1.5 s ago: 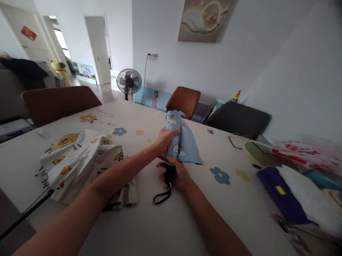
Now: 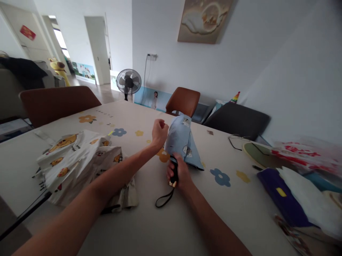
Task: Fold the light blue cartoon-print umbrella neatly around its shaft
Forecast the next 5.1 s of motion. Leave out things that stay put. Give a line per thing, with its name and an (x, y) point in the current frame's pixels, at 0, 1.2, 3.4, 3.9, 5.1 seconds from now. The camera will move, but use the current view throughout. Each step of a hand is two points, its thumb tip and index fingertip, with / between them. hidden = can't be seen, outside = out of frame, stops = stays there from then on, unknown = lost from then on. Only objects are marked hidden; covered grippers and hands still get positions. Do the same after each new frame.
light blue cartoon-print umbrella: (180, 144) (175, 147) (187, 147) (176, 149) (178, 151)
left hand: (170, 125)/(167, 123) (177, 129)/(180, 132) (185, 150)/(195, 142) (151, 138)/(162, 133) (144, 147)/(149, 141)
right hand: (173, 152)/(173, 166) (161, 163)/(160, 161) (166, 161)/(164, 167) (162, 160)/(164, 166) (172, 155)/(170, 163)

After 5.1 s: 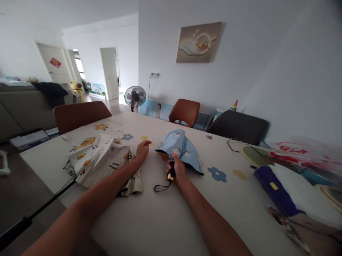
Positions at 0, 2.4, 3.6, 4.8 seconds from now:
light blue cartoon-print umbrella: (176, 149) (168, 150) (167, 150) (171, 151)
left hand: (149, 147)/(153, 143) (162, 128)/(161, 129) (164, 129)/(162, 129) (165, 134)/(166, 139)
right hand: (172, 153)/(170, 160) (161, 165)/(162, 174) (161, 164)/(162, 171) (162, 165)/(164, 168)

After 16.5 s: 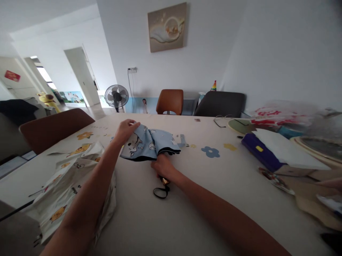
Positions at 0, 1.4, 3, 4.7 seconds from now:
light blue cartoon-print umbrella: (155, 144) (160, 143) stops
left hand: (139, 123)/(136, 124) (162, 143)/(161, 132) (168, 139)/(165, 139) (159, 135)/(149, 131)
right hand: (154, 166)/(154, 168) (154, 160)/(154, 164) (157, 153)/(160, 158) (156, 152)/(158, 156)

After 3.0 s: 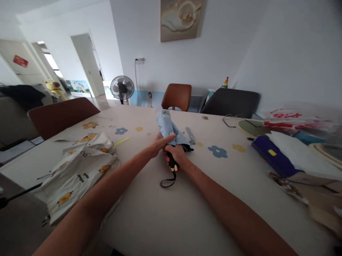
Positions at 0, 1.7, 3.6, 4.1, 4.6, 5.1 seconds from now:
left hand: (176, 135)/(173, 135) (166, 130)/(155, 125) (185, 153)/(189, 144) (182, 146)/(182, 142) (173, 144)/(179, 135) (166, 132)/(169, 127)

